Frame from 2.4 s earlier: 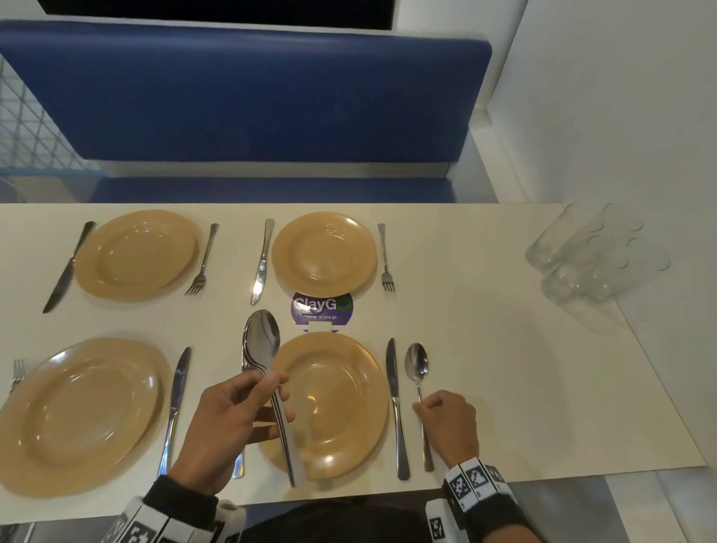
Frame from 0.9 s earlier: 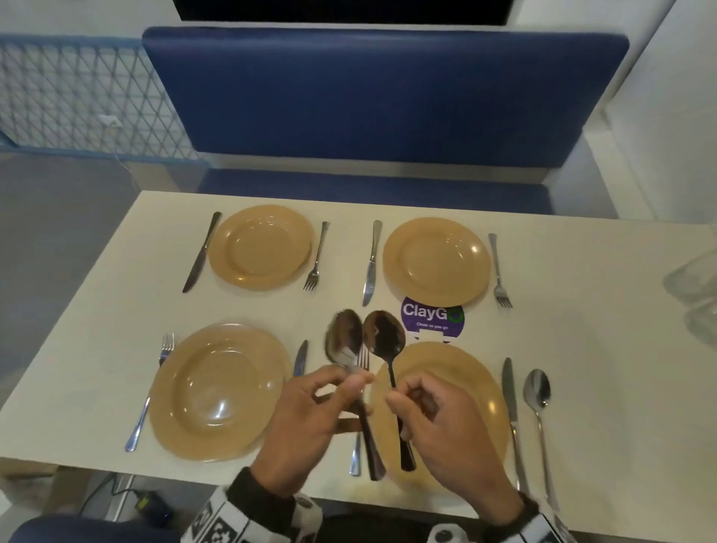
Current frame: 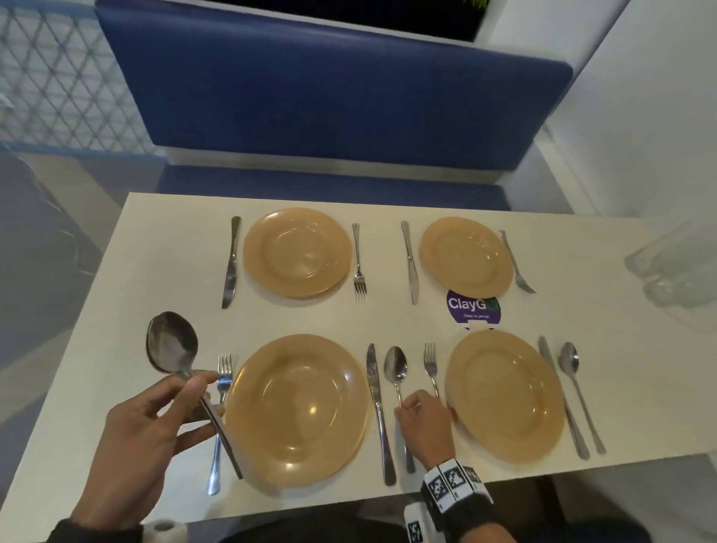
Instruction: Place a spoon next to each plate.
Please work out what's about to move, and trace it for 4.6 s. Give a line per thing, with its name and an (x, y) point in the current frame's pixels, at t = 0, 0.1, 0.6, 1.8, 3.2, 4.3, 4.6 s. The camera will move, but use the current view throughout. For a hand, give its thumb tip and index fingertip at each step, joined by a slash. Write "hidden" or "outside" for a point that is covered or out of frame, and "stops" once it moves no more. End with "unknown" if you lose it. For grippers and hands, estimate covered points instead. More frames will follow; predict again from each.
metal spoon: (401, 403) (401, 403) (398, 406) (387, 378) stops
metal spoon: (196, 389) (199, 385) (219, 376) (325, 396) (204, 256) (222, 256) (224, 255)
metal spoon: (196, 389) (199, 385) (218, 376) (313, 404) (43, 370) (42, 363) (47, 362)
left hand: (203, 380)/(220, 381) (204, 376)/(222, 380) (227, 370)/(242, 373) (320, 387)/(331, 391) (48, 369)/(71, 367) (43, 359)/(70, 354) (48, 359)/(74, 355)
right hand: (401, 410)/(402, 411) (401, 410)/(402, 412) (398, 409)/(401, 415) (319, 410)/(325, 420) (204, 236)/(207, 243) (222, 244)/(234, 236) (224, 245)/(236, 236)

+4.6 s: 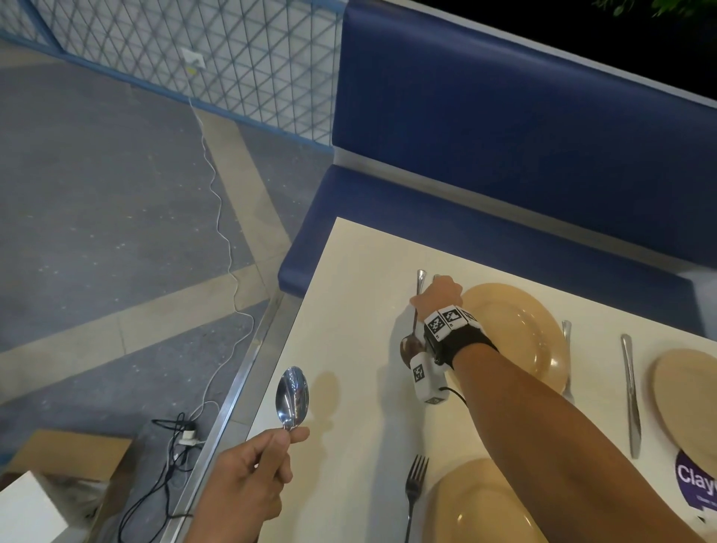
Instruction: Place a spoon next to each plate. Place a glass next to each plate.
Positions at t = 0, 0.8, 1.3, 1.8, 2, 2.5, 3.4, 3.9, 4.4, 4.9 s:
metal spoon: (285, 439) (388, 447) (569, 527) (669, 479) (640, 420) (609, 388) (596, 384) (611, 388) (614, 380) (614, 380)
left hand: (285, 433)/(309, 438) (391, 444)/(414, 460) (527, 497)/(533, 516) (696, 460)/(675, 450) (653, 399)/(635, 378) (610, 364)/(595, 342) (616, 362)/(605, 343) (629, 356)/(616, 344) outside outside
right hand: (415, 301)/(428, 293) (425, 399)/(417, 381) outside (689, 522)/(694, 525) (662, 471)/(665, 468) (641, 432)/(646, 433) (679, 470)/(669, 465) (710, 482)/(708, 484) outside outside

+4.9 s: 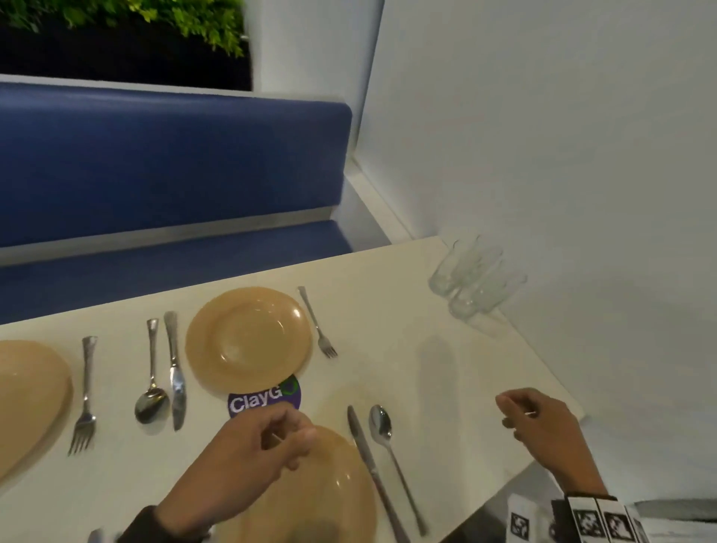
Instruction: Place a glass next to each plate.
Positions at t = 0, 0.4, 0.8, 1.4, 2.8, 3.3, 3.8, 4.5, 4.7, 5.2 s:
clear drinking glass: (473, 293) (473, 293) (475, 290) (478, 329) (119, 446) (206, 412) (209, 408) (204, 407) stops
clear drinking glass: (499, 293) (499, 293) (499, 284) (514, 325) (331, 385) stops
left hand: (311, 435)/(308, 446) (474, 319)/(460, 318) (496, 306)/(461, 279) (498, 336)/(469, 310) (168, 448)/(96, 422) (237, 411)/(188, 385) (239, 408)/(190, 381) (230, 411)/(188, 383) (230, 412)/(188, 382) (149, 412)/(114, 398)
right hand: (497, 402)/(496, 406) (517, 299)/(537, 281) (499, 295)/(512, 267) (500, 333)/(518, 303) (309, 406)/(329, 359) (316, 412)/(332, 358) (317, 412)/(332, 359) (319, 415)/(333, 362) (319, 415)/(333, 362) (404, 394)/(402, 371)

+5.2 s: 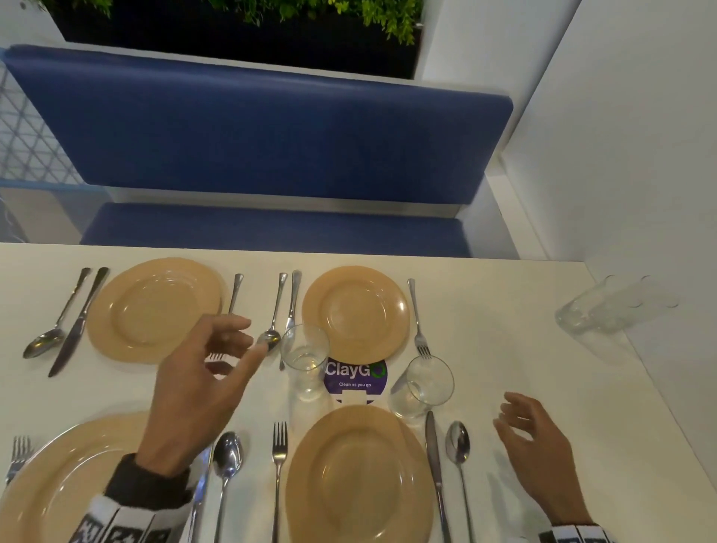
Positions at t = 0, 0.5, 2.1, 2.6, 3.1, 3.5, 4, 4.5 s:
clear drinking glass: (587, 306) (587, 306) hidden hidden (213, 509) outside outside (51, 369)
clear drinking glass: (632, 306) (632, 306) hidden hidden hidden (174, 405) (184, 387) (189, 391)
left hand: (274, 351)/(254, 330) outside/(651, 472) unknown
right hand: (496, 425)/(501, 401) (631, 395)/(633, 395) unknown

